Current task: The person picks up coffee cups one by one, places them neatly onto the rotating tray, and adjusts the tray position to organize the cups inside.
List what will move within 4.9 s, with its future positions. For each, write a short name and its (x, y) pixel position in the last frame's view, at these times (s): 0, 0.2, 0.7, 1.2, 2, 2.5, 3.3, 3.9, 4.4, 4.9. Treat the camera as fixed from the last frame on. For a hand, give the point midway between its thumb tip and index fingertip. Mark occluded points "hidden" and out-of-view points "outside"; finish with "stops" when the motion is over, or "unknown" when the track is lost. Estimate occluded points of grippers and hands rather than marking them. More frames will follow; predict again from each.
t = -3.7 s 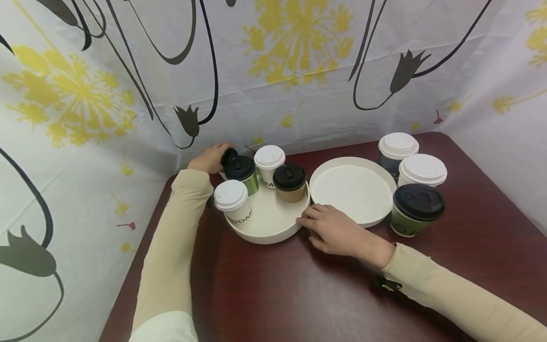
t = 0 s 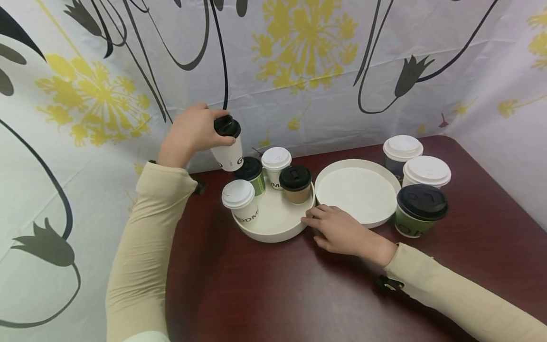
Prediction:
white coffee cup with black lid: (227, 145) (232, 146) (247, 153) (256, 166) (268, 188) (274, 203) (275, 210) stops
left hand: (236, 127) (241, 128) (256, 135) (266, 152) (277, 177) (282, 192) (284, 203) stops

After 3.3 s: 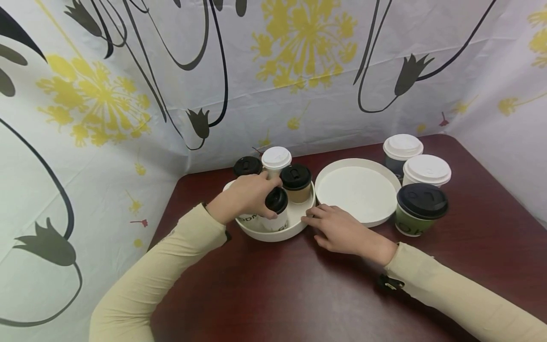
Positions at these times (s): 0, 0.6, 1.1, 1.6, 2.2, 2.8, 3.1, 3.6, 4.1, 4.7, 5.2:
left hand: (284, 202) (285, 205) (285, 206) (284, 206) (281, 203) (293, 203) (304, 215) (326, 229) (339, 236) stops
right hand: (313, 228) (313, 228) (314, 228) (314, 229) (314, 229) (314, 229) (316, 228) (336, 216) (378, 199) (417, 201) (422, 206)

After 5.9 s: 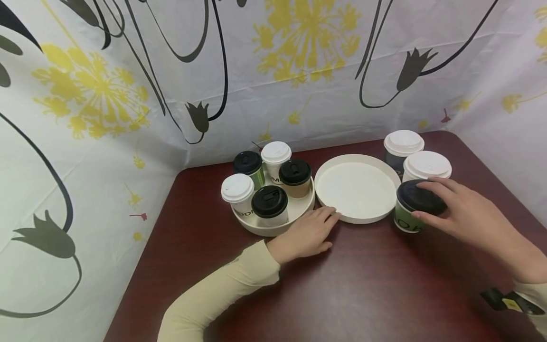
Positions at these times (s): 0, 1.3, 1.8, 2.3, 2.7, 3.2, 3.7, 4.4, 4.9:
large green coffee cup with black lid: (417, 206) (392, 186) (371, 188) (364, 194) (364, 194) (363, 195) (363, 195) (362, 195) (355, 195)
right hand: (422, 202) (398, 182) (374, 184) (368, 189) (366, 189) (373, 190) (392, 207) (399, 218) (396, 224)

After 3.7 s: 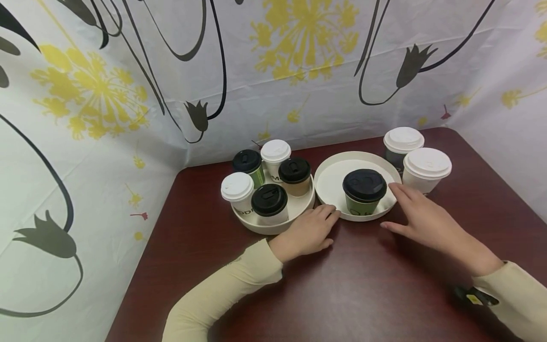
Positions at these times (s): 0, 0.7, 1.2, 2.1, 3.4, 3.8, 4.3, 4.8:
large green coffee cup with black lid: (363, 193) (362, 193) (354, 193) (345, 190) (334, 185) (333, 183) (331, 181) (329, 179)
left hand: (341, 226) (341, 226) (346, 230) (363, 243) (349, 233) (347, 231) (350, 231) (358, 235)
right hand: (392, 205) (399, 215) (396, 221) (387, 228) (396, 222) (396, 221) (392, 223) (387, 227)

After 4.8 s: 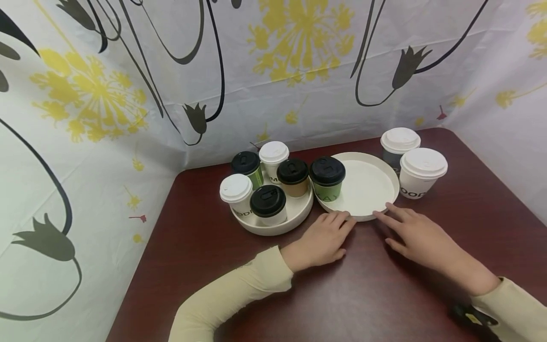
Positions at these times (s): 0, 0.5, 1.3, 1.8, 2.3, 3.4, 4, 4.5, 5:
large green coffee cup with black lid: (327, 180) (326, 178) (326, 174) (325, 171) stops
right hand: (385, 227) (384, 226) (389, 223) (384, 225) (383, 227) (425, 162) (423, 162) (425, 160) (428, 152)

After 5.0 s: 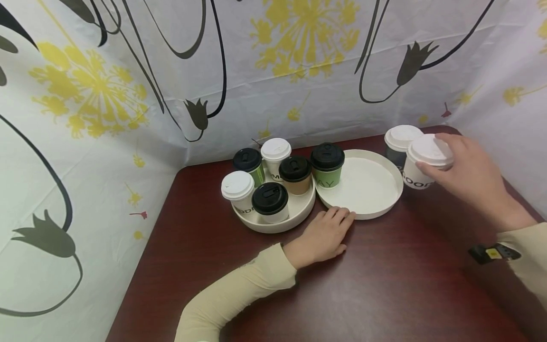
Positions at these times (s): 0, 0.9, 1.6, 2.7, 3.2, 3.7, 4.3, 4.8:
large white coffee cup with white lid: (426, 161) (401, 155) (391, 157) (388, 161) stops
left hand: (356, 230) (353, 228) (350, 226) (345, 224) (344, 222) stops
right hand: (433, 150) (409, 143) (398, 146) (394, 150) (394, 153) (397, 170) (400, 175) (400, 175)

